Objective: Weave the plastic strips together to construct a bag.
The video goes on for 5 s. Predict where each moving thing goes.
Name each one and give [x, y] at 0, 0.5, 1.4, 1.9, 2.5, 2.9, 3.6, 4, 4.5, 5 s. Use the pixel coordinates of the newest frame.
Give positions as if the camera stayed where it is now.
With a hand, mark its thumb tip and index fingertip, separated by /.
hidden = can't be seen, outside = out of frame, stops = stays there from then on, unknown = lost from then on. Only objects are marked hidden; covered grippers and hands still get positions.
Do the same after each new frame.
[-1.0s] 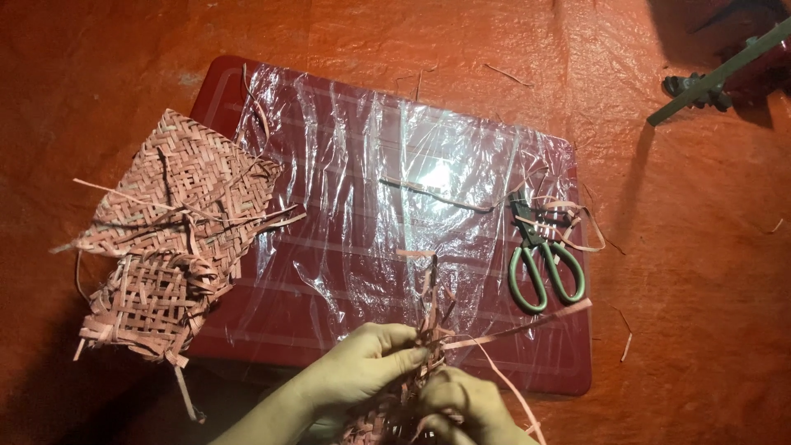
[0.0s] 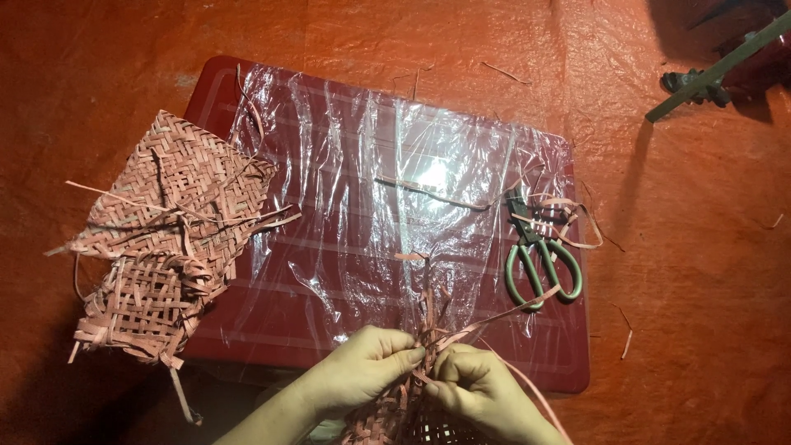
pink woven bag piece with long loose strips: [405, 410] [405, 410] [407, 412] [410, 414] [412, 411] [410, 409] [411, 413] [419, 411] [432, 421] [442, 421]
left hand: [426, 352]/[428, 373] [428, 354]/[432, 373] [417, 385]/[420, 338] [409, 389]/[448, 355] [407, 379]/[422, 340] [398, 373]/[416, 354] [403, 377]/[402, 371] [406, 368]/[405, 360] [416, 388]/[418, 359] [427, 388]/[426, 380]
right hand: [426, 386]/[462, 396] [421, 388]/[450, 396] [435, 381]/[443, 383] [441, 383]/[432, 379] [432, 379]/[431, 377] [433, 383]/[426, 378] [417, 382]/[418, 376] [427, 366]/[417, 343] [401, 360]/[410, 364] [385, 340]/[392, 348]

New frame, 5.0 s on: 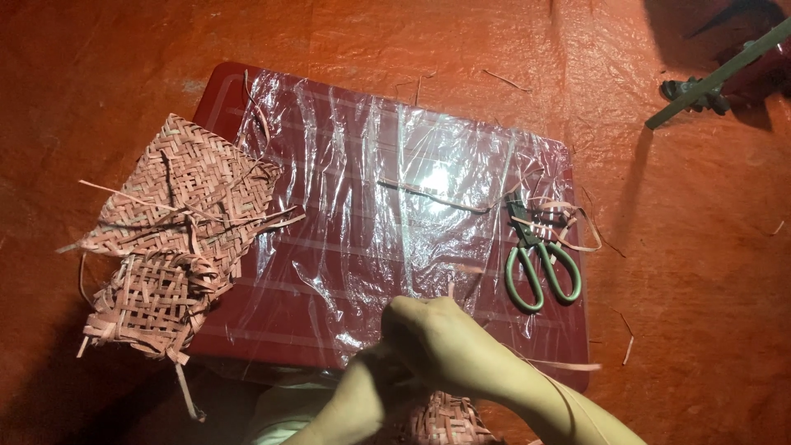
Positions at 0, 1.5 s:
pink woven bag piece with long loose strips: [442, 418] [410, 354]
left hand: [428, 387]/[427, 379] [396, 299]/[398, 295]
right hand: [387, 337]/[394, 344] [430, 298]/[438, 287]

